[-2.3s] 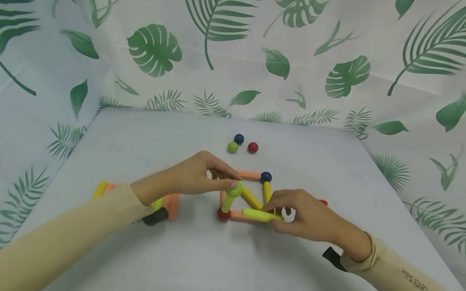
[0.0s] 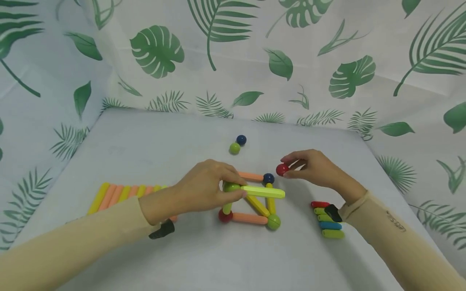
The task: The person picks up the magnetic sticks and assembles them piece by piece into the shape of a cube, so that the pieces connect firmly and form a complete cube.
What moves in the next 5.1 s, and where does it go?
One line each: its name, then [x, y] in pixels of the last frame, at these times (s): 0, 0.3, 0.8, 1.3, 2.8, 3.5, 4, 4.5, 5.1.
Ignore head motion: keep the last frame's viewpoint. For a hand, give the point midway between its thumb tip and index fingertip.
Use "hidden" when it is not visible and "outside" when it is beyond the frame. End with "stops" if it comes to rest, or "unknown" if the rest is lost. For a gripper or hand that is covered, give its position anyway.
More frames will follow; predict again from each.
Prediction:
magnetic stick and ball frame: [249, 200] [249, 200] [250, 201] [251, 200] [244, 173] stops
long lime magnetic stick: [263, 192] [263, 192] [265, 193] [262, 192] [252, 160] stops
red magnetic ball: [282, 170] [295, 196] [294, 197] [291, 197] [280, 165] stops
long orange magnetic stick: [176, 208] [176, 208] [176, 208] [176, 208] [176, 208] [178, 222] [185, 233] [225, 219] [269, 203]
left hand: [254, 190] [255, 191] [258, 193] [255, 191] [247, 158] stops
right hand: [290, 170] [302, 193] [301, 192] [292, 215] [212, 226] [191, 240] [201, 242] [213, 249] [273, 205]

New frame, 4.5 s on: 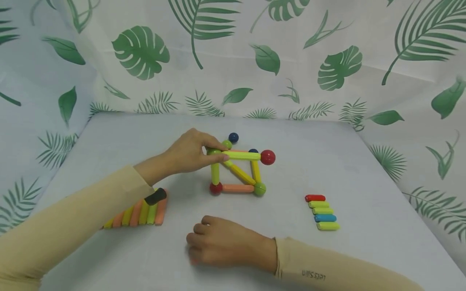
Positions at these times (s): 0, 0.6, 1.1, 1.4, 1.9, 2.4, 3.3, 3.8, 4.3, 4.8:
long orange magnetic stick: [214, 217] [258, 199] [265, 176] stops
row of orange and yellow magnetic sticks: [127, 217] [127, 217] [127, 217] [127, 217] [127, 217] [127, 217] [123, 211] [131, 213] [156, 221] [186, 228]
long orange magnetic stick: [161, 211] [161, 211] [161, 211] [161, 211] [161, 211] [161, 211] [161, 211] [172, 208] [206, 216] [235, 227]
long lime magnetic stick: [152, 213] [152, 213] [152, 213] [152, 213] [152, 213] [152, 213] [152, 213] [165, 212] [193, 230] [220, 238]
left hand: [236, 156] [237, 156] [239, 159] [240, 158] [236, 156] [228, 145] [138, 175] [162, 184] [196, 197] [221, 204]
right hand: [207, 248] [265, 201] [274, 174] [274, 174] [273, 173] [272, 171] [274, 166] [273, 165] [272, 167] [275, 172]

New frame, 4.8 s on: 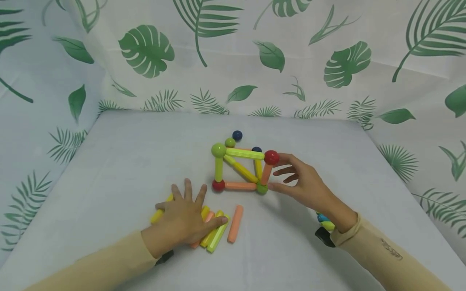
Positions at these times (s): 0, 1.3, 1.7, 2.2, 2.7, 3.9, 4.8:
short red magnetic stick: hidden [315, 198] [311, 191] [291, 189] [241, 189] [229, 179] [229, 179]
long orange magnetic stick: [235, 224] [239, 226] [239, 226] [239, 226] [239, 226] [240, 225] [243, 182]
left hand: [223, 202] [229, 152] [231, 157] [230, 155] stops
right hand: [277, 170] [317, 195] [314, 192] [293, 189] [252, 189] [251, 219] [265, 176]

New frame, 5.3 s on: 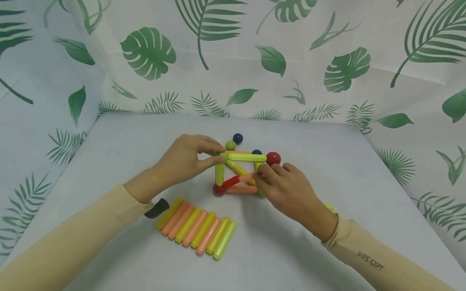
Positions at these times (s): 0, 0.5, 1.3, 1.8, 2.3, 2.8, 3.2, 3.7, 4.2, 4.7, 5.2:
long orange magnetic stick: [253, 175] [263, 178] [254, 179] [253, 180] [252, 178] [252, 177] [252, 176] [248, 183] [254, 181] [255, 177] [252, 177]
right hand: [265, 176] [264, 181] [257, 183] [259, 183] [259, 178] [262, 176] [263, 175] [260, 182] [259, 183] [261, 178] [263, 180]

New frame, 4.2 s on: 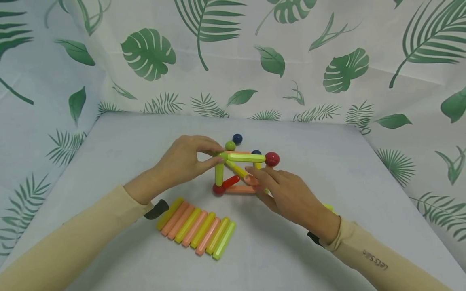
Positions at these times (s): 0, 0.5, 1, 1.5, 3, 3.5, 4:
long lime magnetic stick: [247, 158] [246, 158] [246, 158] [248, 158] [247, 161] [247, 163] [247, 167]
red magnetic ball: [272, 159] [272, 157] [272, 158] [273, 158] [273, 162] [274, 166] [274, 173]
left hand: [231, 156] [231, 156] [231, 156] [239, 156] [241, 159] [239, 160] [224, 185]
right hand: [259, 183] [260, 178] [263, 180] [264, 175] [264, 177] [266, 169] [268, 177]

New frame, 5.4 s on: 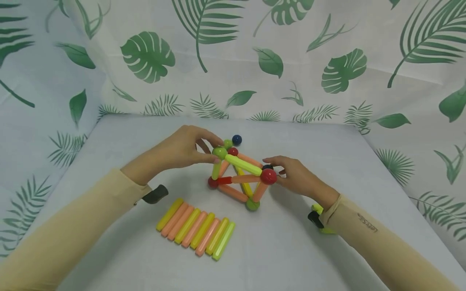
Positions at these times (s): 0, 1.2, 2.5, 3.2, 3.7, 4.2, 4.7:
long lime magnetic stick: [244, 166] [242, 168] [238, 158] stops
red magnetic ball: [269, 176] [251, 193] [243, 182] [244, 180] [243, 177] stops
long orange magnetic stick: [260, 192] [241, 206] [237, 195] [238, 193] stops
long orange magnetic stick: [246, 179] [237, 184] hidden hidden hidden hidden hidden
long lime magnetic stick: [224, 241] [224, 241] [224, 241] [230, 229] [229, 233] [247, 221] [273, 176]
left hand: [230, 154] [243, 146] [241, 137] [243, 136] [241, 135] stops
right hand: [274, 170] [281, 206] [266, 204] [241, 218] [242, 221] [262, 219] [285, 181]

